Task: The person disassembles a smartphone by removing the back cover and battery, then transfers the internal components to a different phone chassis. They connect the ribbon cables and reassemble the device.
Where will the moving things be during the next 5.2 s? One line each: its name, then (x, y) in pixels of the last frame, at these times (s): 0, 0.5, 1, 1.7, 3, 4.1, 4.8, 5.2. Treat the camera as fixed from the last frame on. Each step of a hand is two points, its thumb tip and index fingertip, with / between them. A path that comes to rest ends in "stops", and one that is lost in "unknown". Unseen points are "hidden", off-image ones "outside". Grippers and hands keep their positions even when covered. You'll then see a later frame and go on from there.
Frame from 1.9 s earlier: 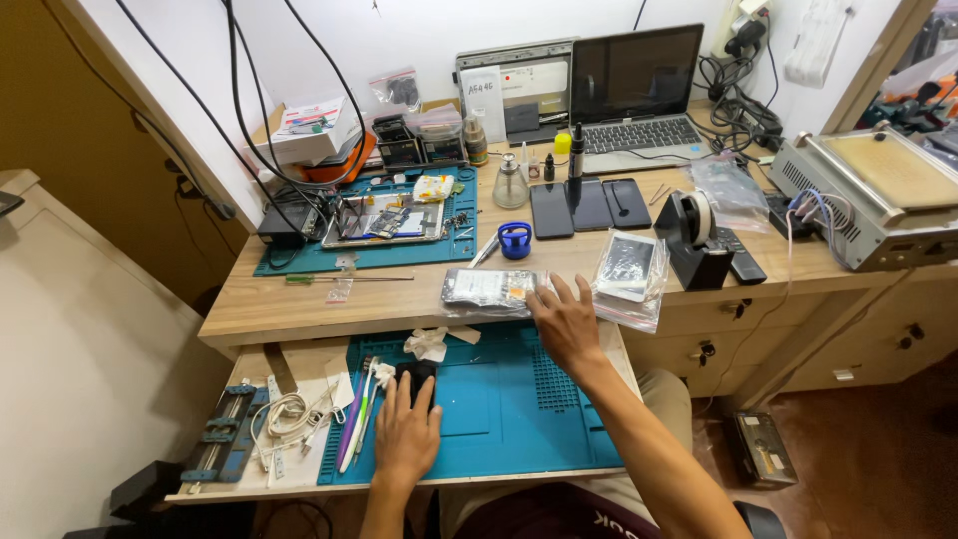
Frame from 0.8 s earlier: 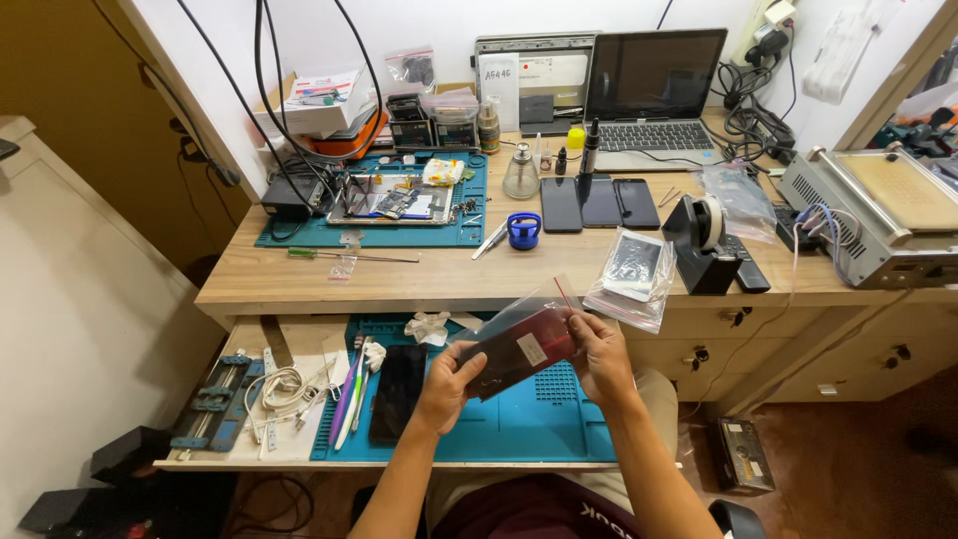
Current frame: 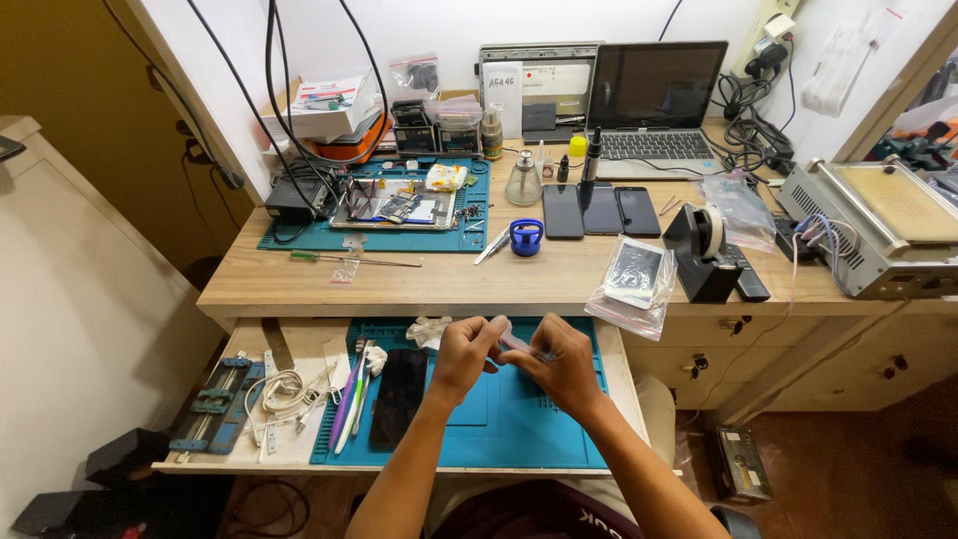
clear zip plastic bag: (519, 350) (529, 353) (544, 362) (537, 380) (489, 368) (449, 362) (440, 371) (440, 371)
phone chassis with exposed battery and board: hidden hidden hidden hidden (491, 369) (557, 368) (567, 369) (562, 374)
left hand: (504, 315)/(499, 352) (521, 335)/(525, 358) (527, 367)/(527, 381) (521, 381)/(524, 404) (416, 370)/(432, 342) (364, 367)/(378, 339) (357, 369)/(371, 339) (362, 365)/(379, 334)
right hand: (502, 349)/(533, 354) (532, 345)/(537, 357) (549, 325)/(556, 326) (559, 386)/(561, 392) (525, 362)/(511, 363) (590, 358)/(588, 371) (605, 363)/(598, 371) (595, 369)/(590, 372)

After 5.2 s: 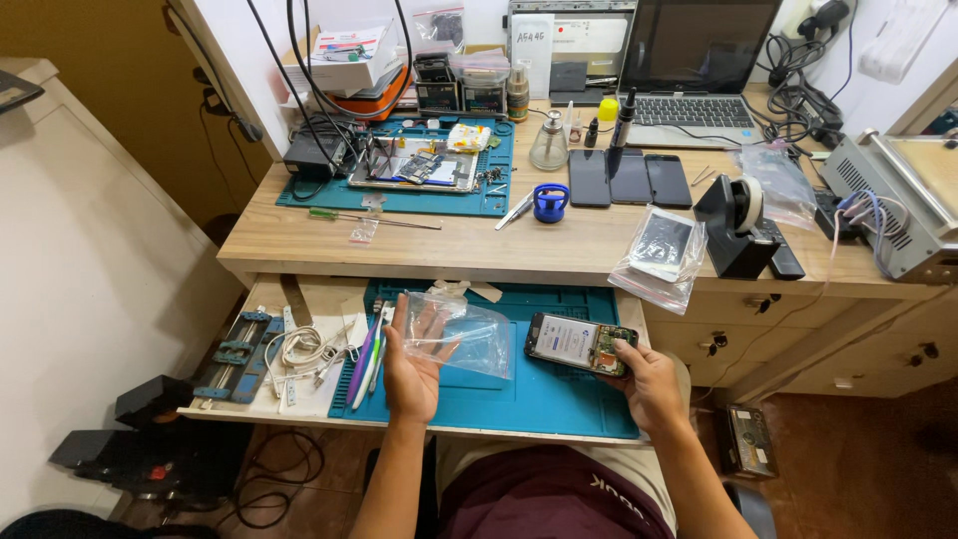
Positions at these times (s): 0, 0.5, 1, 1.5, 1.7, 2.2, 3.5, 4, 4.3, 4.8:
clear zip plastic bag: (458, 335) (460, 331) (461, 328) (463, 326) (465, 327) (464, 323) (457, 323) (452, 317) (452, 314) (365, 313)
left hand: (381, 325)/(398, 296) (421, 313)/(400, 283) (443, 313)/(423, 284) (456, 311)/(437, 286) (464, 312)/(436, 293) (461, 314)/(440, 286) (448, 303)/(430, 289) (403, 297)/(422, 286) (397, 306)/(411, 275) (299, 307)/(304, 293)

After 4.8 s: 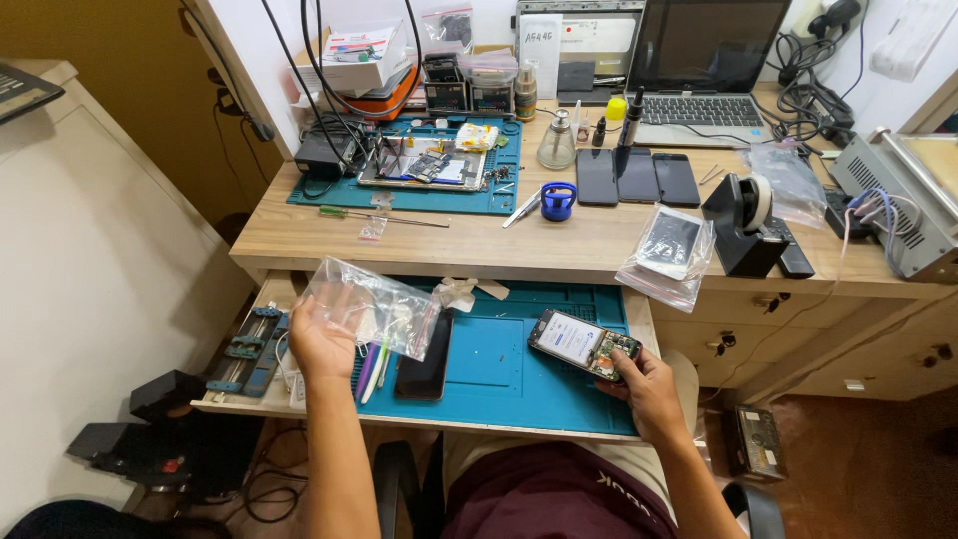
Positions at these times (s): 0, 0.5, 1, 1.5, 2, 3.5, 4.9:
clear zip plastic bag: (374, 308) (391, 327) stops
phone chassis with exposed battery and board: (584, 346) (575, 348) (560, 364) (556, 368) (551, 375) (514, 336) (488, 346)
red and black phone back cover: hidden hidden hidden hidden (591, 371) (560, 375) (570, 345)
left hand: (310, 302)/(315, 288) (504, 352)/(481, 301) (545, 403)/(546, 331) (535, 379)/(536, 317) (548, 423)/(547, 346) (534, 353)/(505, 307) (513, 342)/(480, 321)
right hand: (616, 351)/(608, 347) (615, 348)/(610, 345) (603, 348)/(587, 354) (603, 342)/(582, 353) (592, 349)/(574, 356) (600, 366)/(606, 339) (608, 354)/(615, 327)

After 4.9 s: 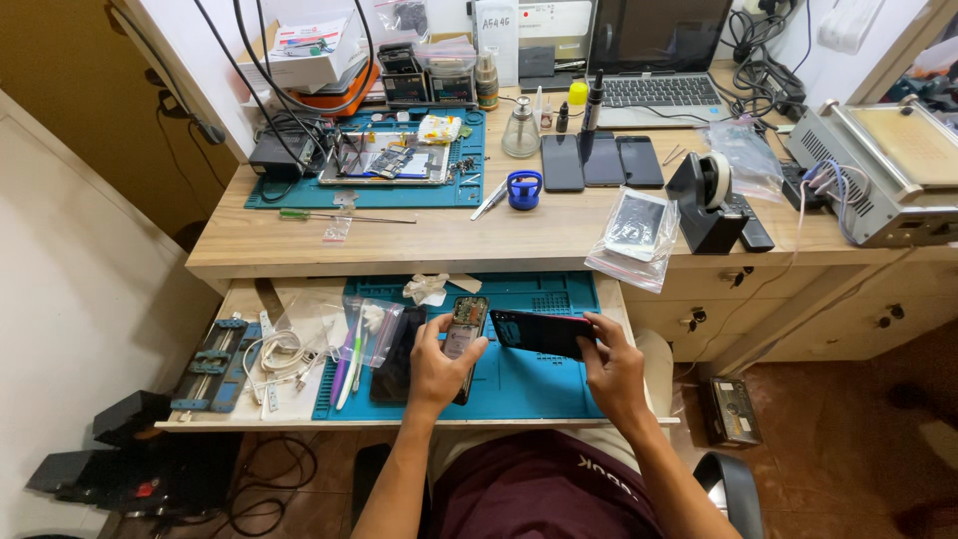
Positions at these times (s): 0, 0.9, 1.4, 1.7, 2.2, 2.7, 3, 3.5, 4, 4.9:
red and black phone back cover: (545, 334) (537, 348) (545, 342) (546, 340) (553, 338) (564, 333) (564, 336) stops
small black motherboard cover plate: hidden (502, 342) (500, 364) stops
right hand: (582, 340)/(588, 313) (579, 360)/(573, 356) (584, 358)/(582, 350) (585, 355)/(583, 345) (589, 353)/(591, 341) (591, 350)/(602, 331) (603, 345)/(621, 315) (607, 344)/(617, 320) (607, 345)/(614, 322) (590, 357)/(591, 340)

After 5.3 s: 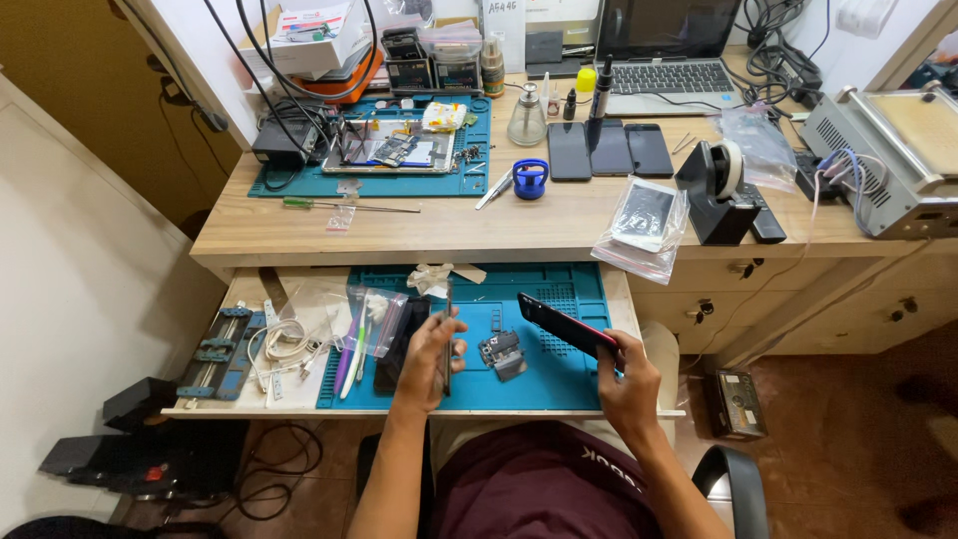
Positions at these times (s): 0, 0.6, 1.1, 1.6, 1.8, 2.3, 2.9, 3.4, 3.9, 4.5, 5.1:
phone chassis with exposed battery and board: (448, 338) (431, 283) (439, 259) (448, 254) (454, 250) (460, 239) stops
red and black phone back cover: (569, 328) (573, 327) (577, 327) (578, 326) (574, 327) (568, 334) (516, 329) (470, 319) (469, 320) (462, 314) (459, 315)
small black motherboard cover plate: (503, 355) (503, 355) (503, 355) (503, 355) (503, 355) (503, 355) (503, 355) (498, 354) (511, 350) (533, 327) (512, 333)
left hand: (453, 318)/(456, 310) (414, 265)/(427, 271) (433, 258)/(417, 261) (441, 259)/(436, 258) (443, 254)/(438, 251) (444, 250)/(441, 260) (466, 316)/(477, 305) (418, 321)/(431, 314) (415, 321)/(431, 316) (409, 322)/(422, 317) (406, 322)/(421, 320)
right hand: (603, 347)/(608, 331) (602, 348)/(614, 325) (604, 349)/(615, 326) (603, 348)/(616, 324) (604, 346)/(618, 322) (612, 344)/(621, 317) (581, 320)/(576, 296) (508, 357)/(510, 338) (532, 339)/(535, 335) (550, 320)/(551, 315) (519, 338)/(515, 331)

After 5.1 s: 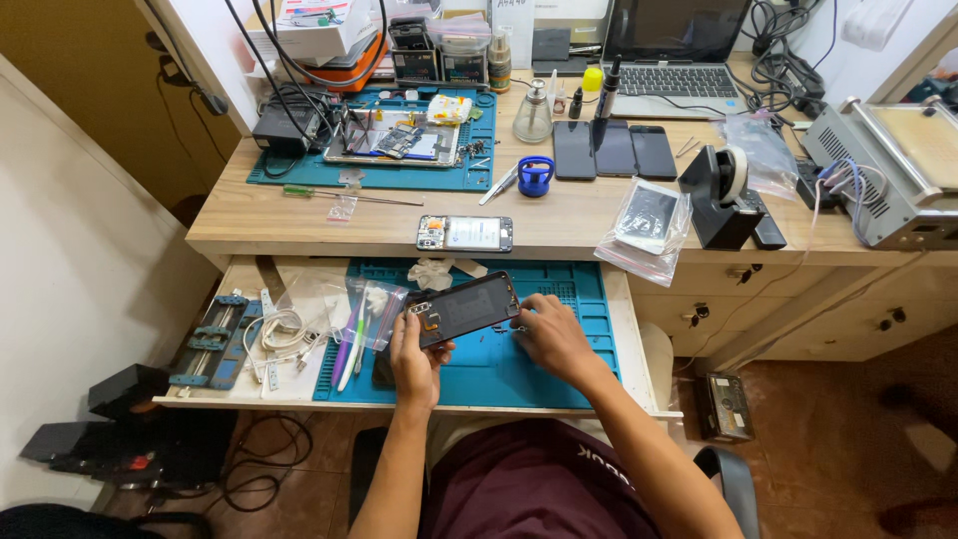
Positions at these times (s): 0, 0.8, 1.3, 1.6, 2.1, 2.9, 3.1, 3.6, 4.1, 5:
red and black phone back cover: (463, 308) (462, 310) (462, 310) (462, 311) (467, 312) (509, 328) (509, 328) (516, 327) (526, 335) (521, 341)
small black motherboard cover plate: (518, 328) hidden hidden hidden (543, 350) (543, 350) (543, 350) (543, 350) hidden hidden
left hand: (409, 314)/(424, 313) (408, 315)/(423, 314) (409, 316)/(425, 317) (408, 315)/(425, 315) (417, 316)/(429, 314) (459, 323)/(456, 301) (465, 322)/(463, 299) (470, 316)/(474, 299) (489, 316)/(497, 306) (509, 326)/(519, 333)
right hand: (521, 334)/(517, 327) (507, 324)/(506, 317) (510, 322)/(501, 321) (512, 316)/(514, 315) (547, 300)/(548, 285) (554, 317)/(549, 303) (553, 318)/(550, 305) (557, 319)/(556, 307) (547, 331)/(541, 307) (529, 335)/(529, 332)

